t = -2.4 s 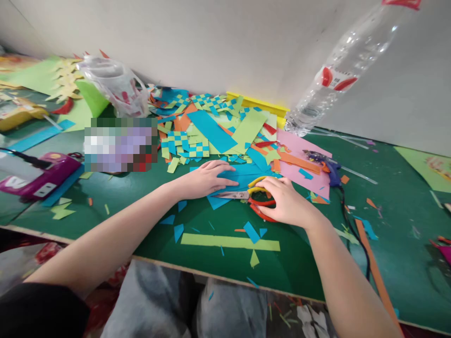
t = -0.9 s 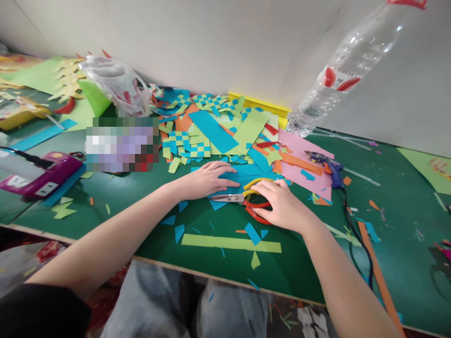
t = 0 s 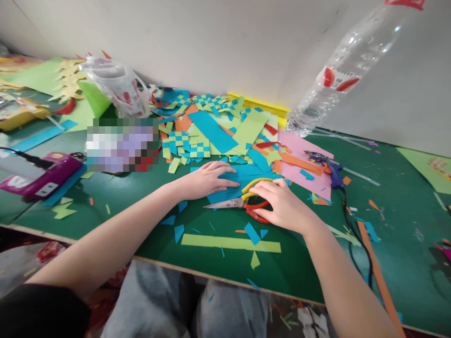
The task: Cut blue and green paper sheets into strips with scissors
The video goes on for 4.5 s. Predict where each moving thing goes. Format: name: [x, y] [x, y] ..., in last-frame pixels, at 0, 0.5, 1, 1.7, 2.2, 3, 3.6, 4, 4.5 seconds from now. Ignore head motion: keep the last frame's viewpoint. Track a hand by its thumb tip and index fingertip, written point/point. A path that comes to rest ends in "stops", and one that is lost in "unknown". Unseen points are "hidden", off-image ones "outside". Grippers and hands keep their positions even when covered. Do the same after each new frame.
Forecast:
red and yellow scissors: [245, 200] [256, 193] [285, 166] [282, 172] [282, 172] [282, 174] [281, 174] [280, 173] [288, 173]
blue paper strip: hidden hidden [237, 169] [237, 169] [237, 169] [234, 169] [234, 166] [233, 166] [236, 183]
left hand: [225, 189]/[239, 187] [220, 183]/[230, 173] [226, 189]/[232, 178] [219, 178]/[217, 181] [221, 177]/[221, 175] [216, 170]/[218, 168] [213, 165]/[214, 171] [213, 161]/[215, 164] [225, 181]/[223, 181]
right hand: [254, 208]/[247, 195] [263, 201]/[259, 185] [286, 173]/[293, 162] [283, 177]/[292, 172] [282, 179]/[296, 174] [282, 181]/[290, 181] [281, 181]/[288, 180] [287, 175]/[287, 167] [260, 193]/[258, 184]

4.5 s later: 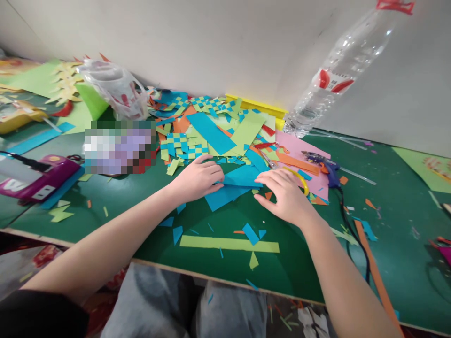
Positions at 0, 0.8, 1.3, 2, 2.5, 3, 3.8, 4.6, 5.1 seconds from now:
left hand: [223, 182]/[220, 182] [226, 194]/[226, 195] [227, 195]/[227, 194] [226, 190]/[229, 180] [228, 189]/[228, 177] [227, 188]/[226, 176] [225, 181]/[224, 179] [227, 186]/[228, 179] [219, 181]/[225, 169]
right hand: [257, 194]/[255, 184] [256, 198]/[257, 193] [256, 195]/[257, 193] [260, 189]/[256, 192] [262, 188]/[258, 190] [265, 187]/[259, 190] [256, 191]/[254, 172] [257, 190]/[256, 185] [264, 183]/[263, 183]

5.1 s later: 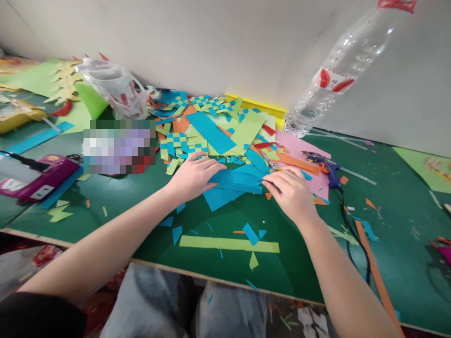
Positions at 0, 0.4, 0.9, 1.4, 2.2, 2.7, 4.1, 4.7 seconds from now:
blue paper strip: [241, 177] [240, 176] [239, 175] [241, 175] [243, 172] [243, 172] [243, 167] [241, 169]
left hand: [219, 181]/[225, 168] [226, 184]/[224, 167] [225, 184]/[224, 163] [224, 180]/[219, 175] [221, 173]/[219, 169] [223, 173]/[218, 173] [219, 162]/[213, 164] [214, 156]/[212, 165]
right hand: [265, 182]/[263, 183] [267, 180]/[266, 181] [267, 180]/[267, 181] [268, 180]/[268, 180] [275, 175]/[272, 176] [277, 175]/[271, 176] [274, 175]/[271, 173] [271, 178]/[268, 175]

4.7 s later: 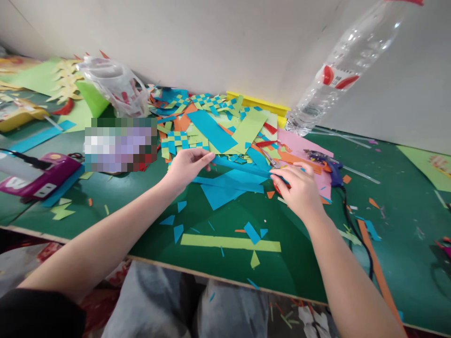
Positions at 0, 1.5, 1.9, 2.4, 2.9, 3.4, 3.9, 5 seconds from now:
blue paper strip: [243, 167] [245, 167] [245, 167] [243, 163] [242, 173] [244, 175] [246, 178] [253, 174]
left hand: [215, 154]/[214, 163] [221, 161]/[217, 151] [217, 160]/[214, 149] [207, 147]/[208, 140] unknown
right hand: [273, 176]/[270, 174] [279, 174]/[275, 172] [268, 180]/[273, 164] [273, 176]/[270, 173] [271, 178]/[269, 174] [272, 178]/[270, 173] [277, 177]/[277, 171] [288, 165]/[288, 177]

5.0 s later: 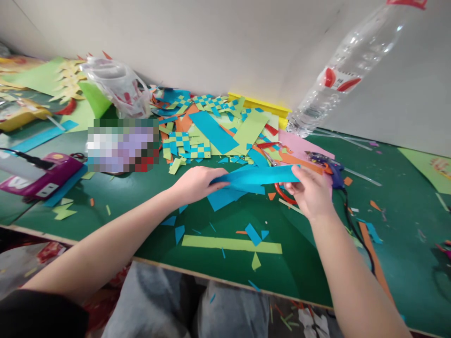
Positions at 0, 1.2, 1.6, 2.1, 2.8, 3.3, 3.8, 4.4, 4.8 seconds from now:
blue paper strip: [255, 176] [269, 181] [269, 182] [269, 182] [268, 182] [269, 180] [259, 170] [229, 163] [206, 160]
left hand: [228, 185]/[226, 178] [234, 192]/[224, 201] [237, 196]/[227, 205] [237, 203]/[226, 213] [237, 202]/[226, 215] [235, 188]/[233, 200] [223, 161]/[219, 171] [203, 141]/[201, 150] [177, 129]/[175, 142]
right hand: [291, 167]/[290, 179] [274, 179]/[276, 176] [275, 175]/[278, 178] [274, 174]/[276, 182] [273, 175]/[275, 190] [278, 173]/[280, 186] [281, 174]/[282, 178] [253, 185]/[254, 190] [229, 180]/[232, 189]

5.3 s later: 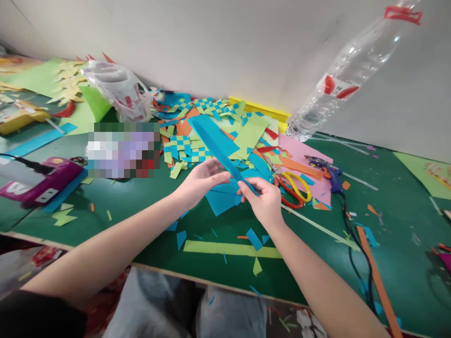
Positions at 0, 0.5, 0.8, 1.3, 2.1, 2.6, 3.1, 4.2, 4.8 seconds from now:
blue paper strip: [227, 189] [233, 192] [235, 192] [235, 192] [236, 193] [236, 193] [217, 179] [213, 176] [217, 172]
blue paper strip: [221, 157] [211, 163] [212, 165] [212, 167] [212, 169] [212, 167] [210, 174] [208, 171] [212, 168]
left hand: [230, 171]/[227, 163] [233, 178]/[230, 177] [232, 177]/[227, 176] [233, 177]/[227, 177] [234, 177]/[226, 177] [234, 176]/[227, 179] [240, 188]/[233, 191] [238, 188]/[232, 191] [236, 185]/[230, 189]
right hand: [240, 183]/[239, 185] [241, 188]/[244, 183] [246, 183]/[246, 183] [247, 181]/[245, 183] [249, 181]/[247, 186] [250, 181]/[248, 187] [245, 188]/[244, 193] [238, 193]/[239, 193] [240, 192]/[240, 195]

